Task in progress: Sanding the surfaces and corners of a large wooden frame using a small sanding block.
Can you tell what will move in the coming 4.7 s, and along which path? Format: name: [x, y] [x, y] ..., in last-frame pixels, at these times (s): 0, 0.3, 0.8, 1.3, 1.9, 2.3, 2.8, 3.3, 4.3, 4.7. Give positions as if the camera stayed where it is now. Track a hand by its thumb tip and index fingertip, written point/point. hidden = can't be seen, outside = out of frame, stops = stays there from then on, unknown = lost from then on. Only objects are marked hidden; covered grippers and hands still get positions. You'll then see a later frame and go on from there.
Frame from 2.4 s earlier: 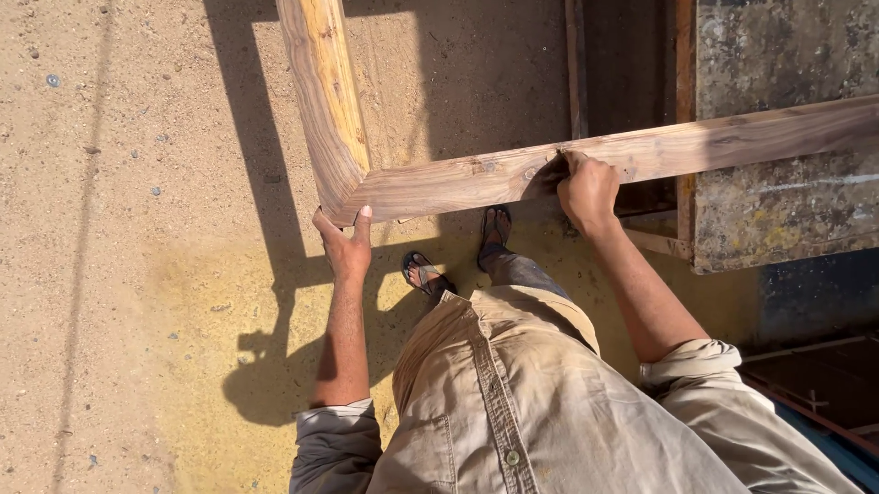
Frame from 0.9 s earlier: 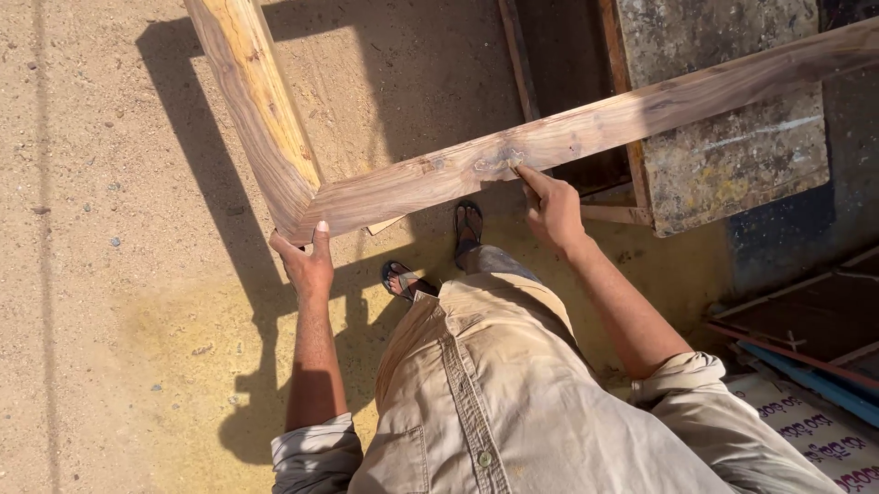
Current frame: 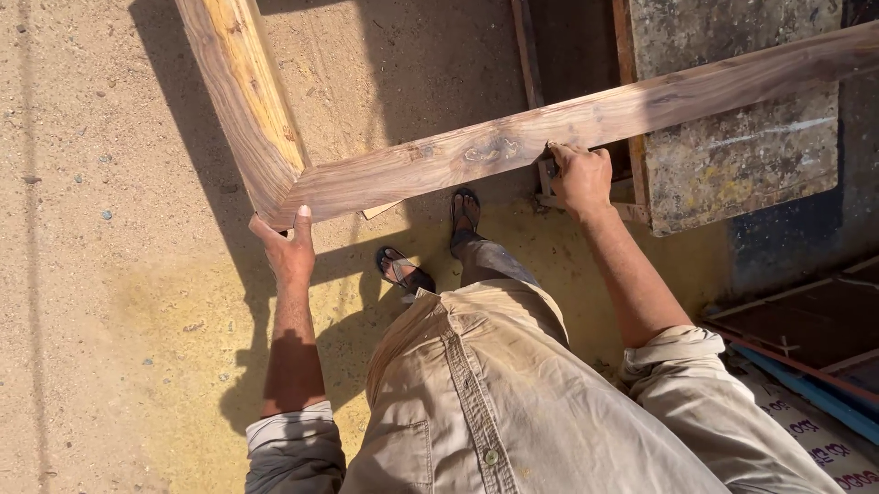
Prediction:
small blue sanding block with brown sandpaper: [555, 151] [571, 124] [573, 133] [541, 158] [564, 136] [523, 136] [504, 141] [520, 159] [616, 109] [575, 126]
right hand: [567, 163]/[556, 144] [586, 153]/[571, 127] [586, 146]/[572, 129] [546, 188]/[536, 156] [564, 165]/[552, 142] [530, 170]/[518, 143] [531, 153]/[503, 145] [549, 182]/[525, 166] [616, 126]/[611, 117] [589, 139]/[588, 135]

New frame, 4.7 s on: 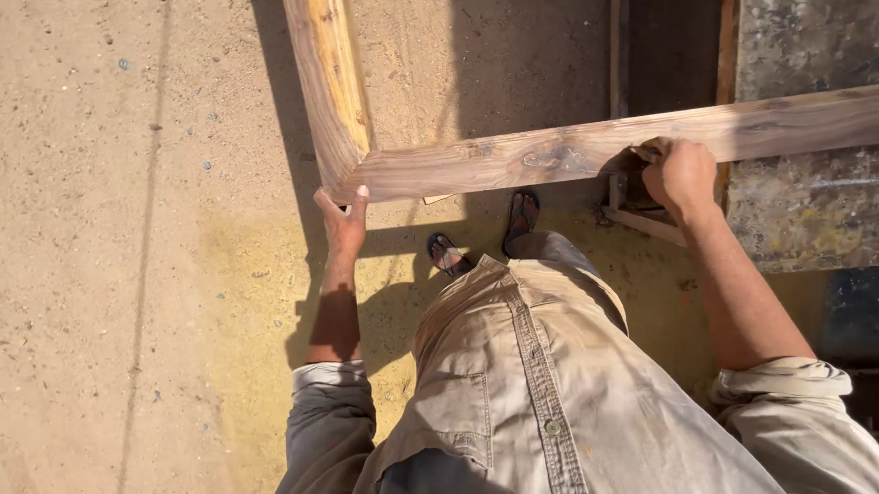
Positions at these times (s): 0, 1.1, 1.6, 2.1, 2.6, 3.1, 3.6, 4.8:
small blue sanding block with brown sandpaper: [648, 150] [496, 187] [445, 155] [374, 157] [350, 180] [357, 193] [339, 197] [447, 133]
left hand: [362, 190]/[315, 188] [335, 197]/[334, 188] [338, 200]/[328, 195] [336, 203]/[333, 194] [344, 210]/[331, 189] [361, 203]/[354, 187] [347, 217]/[343, 195] [330, 212]/[325, 196]
right hand: [661, 165]/[661, 161] [498, 198]/[492, 174] [450, 164]/[440, 149] [389, 165]/[365, 151] [380, 201]/[356, 189] [377, 201]/[358, 196] [363, 201]/[348, 196] [451, 138]/[447, 116]

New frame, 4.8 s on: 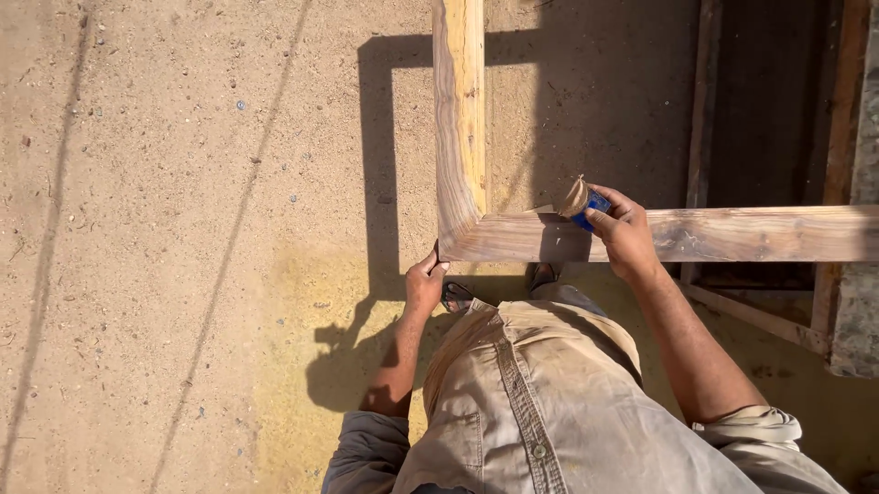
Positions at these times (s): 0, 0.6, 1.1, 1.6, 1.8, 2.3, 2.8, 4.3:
small blue sanding block with brown sandpaper: [584, 204] [470, 190] [391, 161] [370, 5] outside outside outside [397, 89]
left hand: [447, 263]/[442, 246] [412, 293]/[415, 279] [286, 274]/[288, 266] [284, 205]/[286, 203] [273, 121]/[274, 119] outside outside outside
right hand: [589, 210]/[585, 188] [472, 198]/[472, 176] [389, 170]/[393, 148] [377, 10]/outside outside outside outside [393, 88]/[405, 104]

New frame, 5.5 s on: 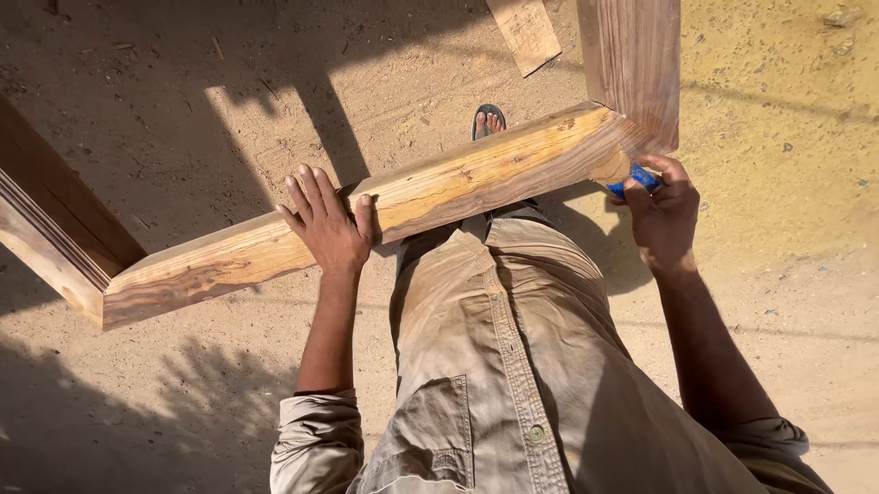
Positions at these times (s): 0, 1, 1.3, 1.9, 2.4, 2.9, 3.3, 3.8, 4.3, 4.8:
small blue sanding block with brown sandpaper: [626, 177] [401, 168] [404, 181] [421, 144] [408, 177] [414, 153] [384, 163] [406, 165] [415, 173] [409, 173]
left hand: [365, 196]/[319, 171] [287, 214]/[258, 215] [293, 215]/[269, 215] [297, 217]/[276, 216] [303, 218]/[295, 220] stops
right hand: [630, 180]/[636, 160] [429, 160]/[401, 165] [439, 162]/[401, 180] [460, 135]/[417, 149] [444, 165]/[401, 177] [450, 152]/[420, 169] [420, 176]/[393, 182] [449, 173]/[417, 180] [462, 168]/[416, 176] [440, 162]/[408, 177]

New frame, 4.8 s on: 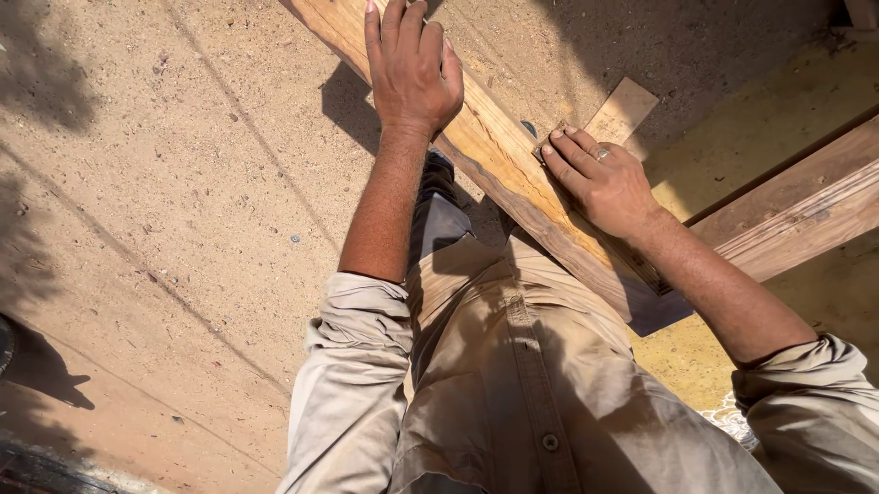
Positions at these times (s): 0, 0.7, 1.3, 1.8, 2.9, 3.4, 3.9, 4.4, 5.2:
small blue sanding block with brown sandpaper: [551, 143] [561, 122] [556, 114] [576, 142] [564, 126] [576, 150] [621, 129] [618, 160] [623, 167]
right hand: [579, 169]/[549, 145] [568, 169]/[548, 143] [565, 163]/[543, 134] [591, 186]/[568, 158] [580, 173]/[552, 146] [607, 163]/[574, 147] [615, 150]/[612, 124] [619, 178]/[626, 150] [625, 178]/[634, 152]

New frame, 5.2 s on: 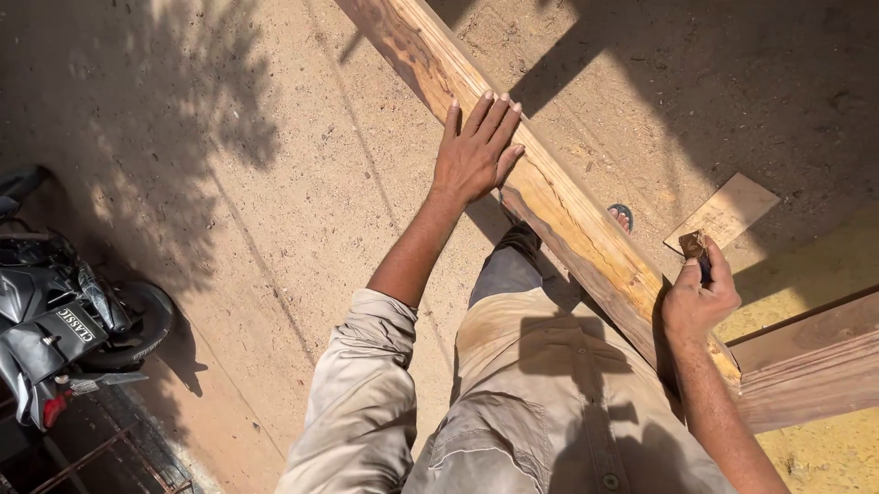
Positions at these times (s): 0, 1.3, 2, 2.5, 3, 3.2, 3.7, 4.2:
small blue sanding block with brown sandpaper: [695, 251] outside outside outside outside outside outside outside
left hand: [519, 148]/[510, 105] outside outside outside outside outside outside outside
right hand: [697, 263]/[707, 238] outside outside outside outside outside outside outside

